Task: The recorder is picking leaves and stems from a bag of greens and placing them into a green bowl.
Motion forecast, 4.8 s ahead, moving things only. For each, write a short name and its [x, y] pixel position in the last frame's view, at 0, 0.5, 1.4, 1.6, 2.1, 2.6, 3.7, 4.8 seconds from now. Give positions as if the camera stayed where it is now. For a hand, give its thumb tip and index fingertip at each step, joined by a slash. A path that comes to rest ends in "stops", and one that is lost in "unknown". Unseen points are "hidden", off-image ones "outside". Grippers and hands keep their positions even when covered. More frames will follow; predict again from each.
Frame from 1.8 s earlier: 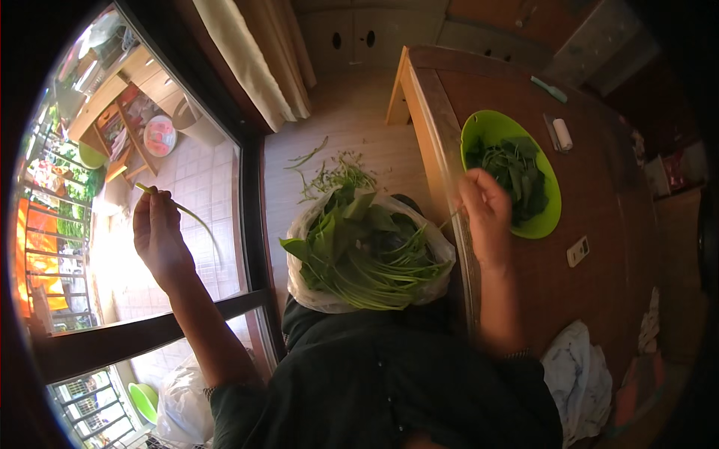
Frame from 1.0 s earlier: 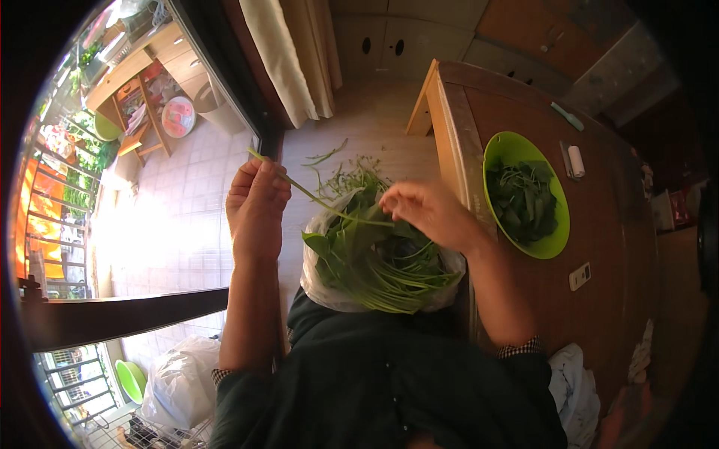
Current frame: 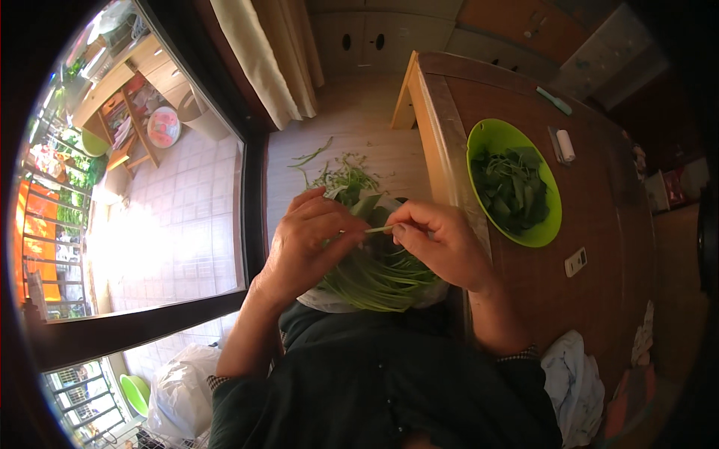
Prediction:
long bare green stem: [337, 229] [336, 223] [382, 217] [365, 214] [321, 200] [208, 206] [326, 220] [253, 191]
left hand: [357, 238]/[362, 228] [355, 240]/[363, 228] [378, 230]/[387, 218] [365, 216]/[369, 207] [296, 184]/[303, 173] [177, 188]/[184, 169] [329, 223]/[336, 211] [195, 172]/[197, 161]
right hand: [400, 230]/[394, 235] [407, 234]/[403, 236] [401, 217]/[401, 220] [397, 218]/[398, 221] [416, 221]/[415, 225] [440, 190]/[440, 193] [378, 211]/[375, 209] [435, 217]/[434, 217]

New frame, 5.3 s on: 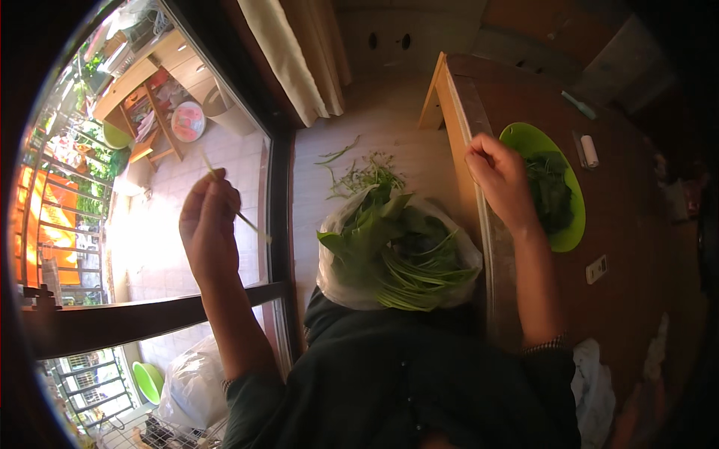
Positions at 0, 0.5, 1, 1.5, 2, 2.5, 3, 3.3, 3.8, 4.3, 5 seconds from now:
long bare green stem: [234, 209] [325, 216] [373, 205] [390, 216] [394, 217] [389, 220] [403, 224] [403, 230] [388, 223] [412, 232] [402, 241]
left hand: [216, 183]/[224, 170] [319, 210]/[334, 201] [357, 207]/[371, 206] [371, 225]/[373, 222] [369, 236]/[369, 231] [370, 236]/[372, 232] [383, 235]/[385, 238] [383, 240]/[384, 242] [385, 230]/[390, 230] [398, 247]/[401, 245] [392, 244]/[398, 242]
right hand: [469, 155]/[470, 162] [407, 125]/[406, 120] [411, 191]/[407, 189] [416, 218]/[418, 210] [427, 201]/[424, 201] [509, 183]/[505, 179] [464, 216]/[465, 206] [440, 222]/[440, 226] [423, 246]/[422, 249] [412, 241]/[406, 229] [414, 248]/[411, 233]

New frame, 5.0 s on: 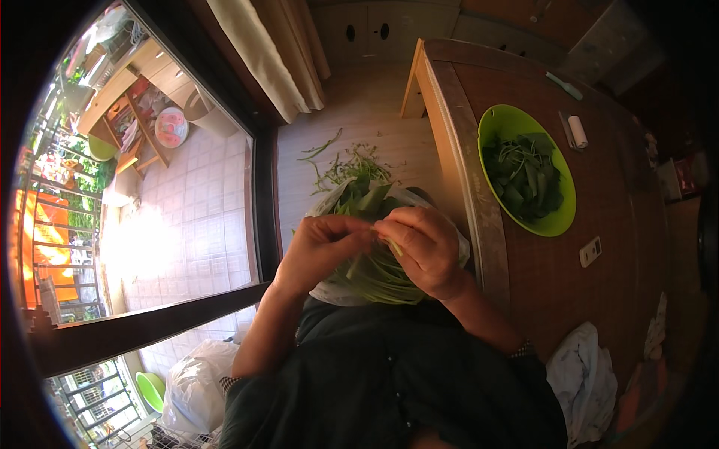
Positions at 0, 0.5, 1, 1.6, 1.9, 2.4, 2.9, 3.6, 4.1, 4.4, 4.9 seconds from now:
long bare green stem: [376, 233] [361, 248] [351, 261] [357, 252] [375, 245] [379, 240] [364, 241] [348, 232] [374, 221] [524, 160] hidden
left hand: [366, 237]/[374, 235] [363, 244]/[366, 248] [361, 244]/[364, 248] [363, 235]/[369, 236] [377, 244]/[382, 246] [373, 250]/[378, 246] [356, 228]/[361, 231] [340, 222]/[347, 215] [357, 228]/[361, 214] [360, 241]/[367, 230] [344, 238]/[355, 231]
right hand: [388, 240]/[383, 225] [385, 246]/[379, 234] [390, 242]/[386, 230] [510, 186]/[512, 165] [404, 243]/[393, 219] [395, 235]/[393, 230] [410, 238]/[409, 235] [403, 196]/[401, 190] [386, 248]/[386, 259] [497, 186]/[482, 185] [401, 276]/[401, 271]

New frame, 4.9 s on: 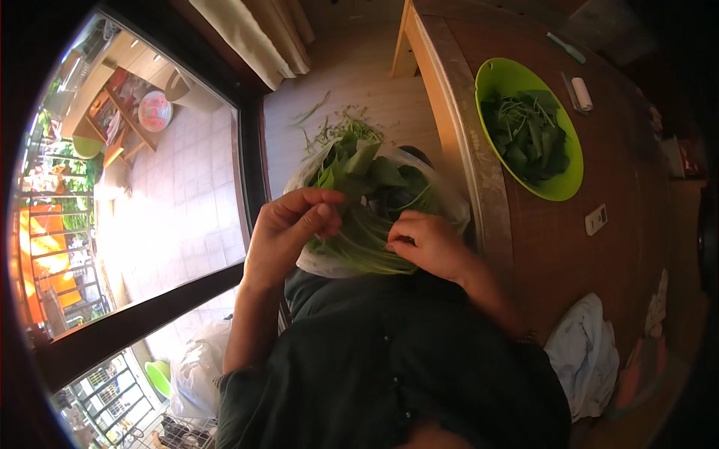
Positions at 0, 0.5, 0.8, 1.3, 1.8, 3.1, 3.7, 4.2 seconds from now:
leafy green vine sprig: hidden [355, 239] [363, 199] [340, 171] [317, 180] [301, 165] [328, 172] [314, 171]
bunch of leaf stalks: hidden hidden hidden hidden hidden [402, 188] [380, 173] [401, 175]
left hand: [327, 207]/[339, 198] [321, 211]/[334, 203] [320, 222]/[331, 218] [357, 217]/[362, 216] [314, 208]/[330, 203] [290, 181]/[304, 184] [319, 188]/[329, 189] [309, 188]/[320, 188]
right hand: [395, 244]/[395, 239] [392, 274]/[389, 262] [430, 225]/[421, 221] [376, 230]/[377, 215] [389, 216]/[384, 208] [373, 242]/[371, 238] [357, 236]/[358, 236] [370, 243]/[366, 242]

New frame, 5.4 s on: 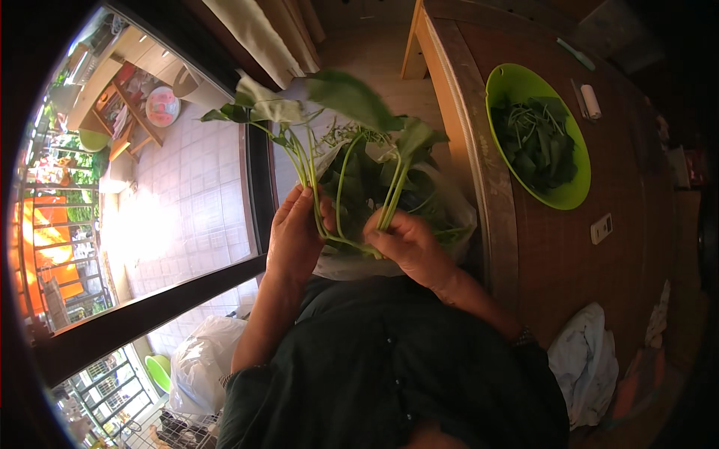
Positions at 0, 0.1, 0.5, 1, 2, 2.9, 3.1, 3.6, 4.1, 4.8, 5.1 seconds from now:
leafy green vine sprig: [310, 171] [307, 171] [269, 167] [336, 180] [298, 183] [328, 190] [321, 190] [284, 175] [342, 191] [298, 189] [240, 180]
bunch of leaf stalks: [400, 180] [405, 177] [414, 166] [367, 174] [425, 156] [376, 174] [371, 175] [380, 169] [365, 173] [379, 160] [369, 169]
left hand: [309, 190]/[321, 189] [306, 189]/[319, 188] [277, 184]/[287, 185] [338, 201]/[352, 200] [308, 203]/[317, 200] [344, 215]/[349, 217] [335, 210]/[342, 212] [312, 192]/[319, 193] [356, 222]/[362, 217] [318, 205]/[323, 210] [258, 202]/[265, 198]
right hand: [371, 236]/[367, 240] [374, 235]/[371, 239] [385, 226]/[382, 226] [359, 235]/[352, 239] [406, 214]/[395, 217] [373, 234]/[371, 235] [374, 235]/[368, 240] [381, 242]/[383, 244] [372, 220]/[370, 222] [380, 234]/[378, 233] [384, 228]/[393, 231]

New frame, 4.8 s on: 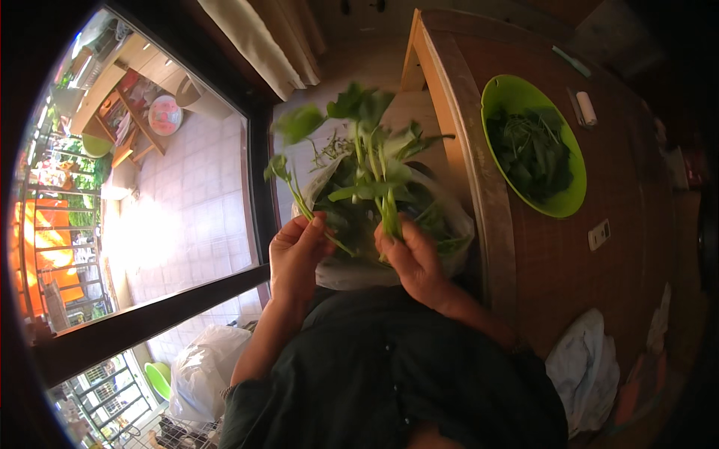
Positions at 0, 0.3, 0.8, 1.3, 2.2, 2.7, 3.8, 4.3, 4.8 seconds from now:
leafy green vine sprig: [301, 200] [245, 190] [256, 182] [322, 198] [318, 206] [276, 189] [354, 215] [354, 213] [365, 224]
bunch of leaf stalks: [380, 174] [370, 182] [361, 213] [355, 205] stops
left hand: [321, 216]/[325, 220] [262, 212]/[269, 208] [272, 213]/[280, 206] [334, 230]/[335, 222] [336, 216]/[342, 218] [290, 209]/[302, 201] [349, 223]/[359, 238] [347, 228]/[355, 241] [362, 238]/[364, 242]
right hand: [380, 244]/[379, 243] [384, 239]/[394, 242] [382, 271]/[397, 266] [391, 251]/[396, 245] [372, 237]/[374, 236] [374, 264]/[377, 255] [369, 237]/[368, 229] [419, 194]/[411, 188] [380, 232]/[373, 211]

